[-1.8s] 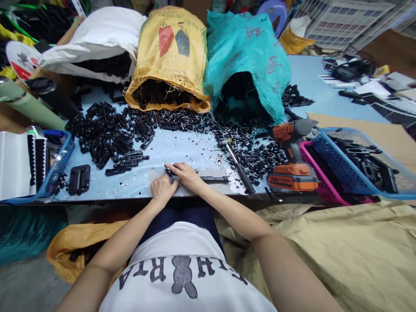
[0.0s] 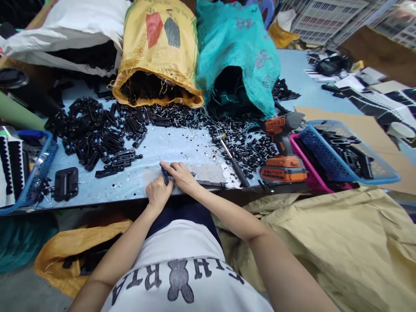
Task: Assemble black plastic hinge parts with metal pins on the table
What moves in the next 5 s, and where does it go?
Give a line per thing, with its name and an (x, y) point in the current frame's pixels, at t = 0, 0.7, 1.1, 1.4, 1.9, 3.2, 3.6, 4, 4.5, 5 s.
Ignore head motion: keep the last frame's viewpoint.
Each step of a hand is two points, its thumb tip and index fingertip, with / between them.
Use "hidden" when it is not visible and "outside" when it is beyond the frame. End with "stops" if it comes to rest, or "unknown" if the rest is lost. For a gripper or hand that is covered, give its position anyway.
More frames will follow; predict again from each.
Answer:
black plastic hinge assembly: (180, 179) (178, 179) (177, 178) (190, 179) (194, 217) (165, 144) stops
long black plastic hinge bar: hidden hidden hidden hidden hidden (169, 94) (174, 156) (188, 172) (183, 168) (187, 165)
short black plastic hinge link: hidden hidden hidden hidden hidden hidden hidden (159, 166) (163, 178) (174, 165)
left hand: (168, 180)/(164, 183) (166, 179)/(163, 183) (169, 179)/(163, 182) (177, 184)/(182, 174) (176, 194)/(177, 201) (113, 108)/(110, 106) (112, 112)/(109, 109) (154, 166)/(157, 168) (165, 182)/(163, 182) (174, 168)/(176, 159)
right hand: (173, 174)/(161, 163) (173, 173)/(163, 163) (172, 174)/(163, 165) (196, 187)/(206, 178) (211, 214)/(210, 198) (172, 97)/(174, 99) (175, 163)/(170, 149) (185, 184)/(180, 175) (181, 174)/(177, 162) (183, 170)/(177, 156)

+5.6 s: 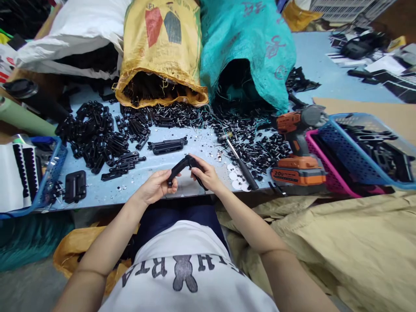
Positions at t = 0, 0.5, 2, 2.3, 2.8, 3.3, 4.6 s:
long black plastic hinge bar: (197, 168) (194, 168) (179, 174) (181, 173) (187, 176) (178, 174) (184, 172)
short black plastic hinge link: (176, 171) (179, 170) (174, 182) (176, 181) (180, 184) hidden (178, 180)
black plastic hinge arm: hidden hidden hidden (249, 133) (205, 185) (201, 185) (214, 178)
left hand: (173, 171)/(179, 176) (182, 176)/(184, 162) (171, 182)/(161, 170) (171, 168)/(167, 159) (187, 168)/(188, 155) (198, 193)/(195, 174) (179, 136)/(179, 134)
right hand: (191, 170)/(187, 155) (186, 173)/(184, 155) (251, 112)/(258, 107) (241, 133)/(242, 127) (208, 192)/(203, 189) (203, 190)/(207, 185) (218, 129)/(215, 130)

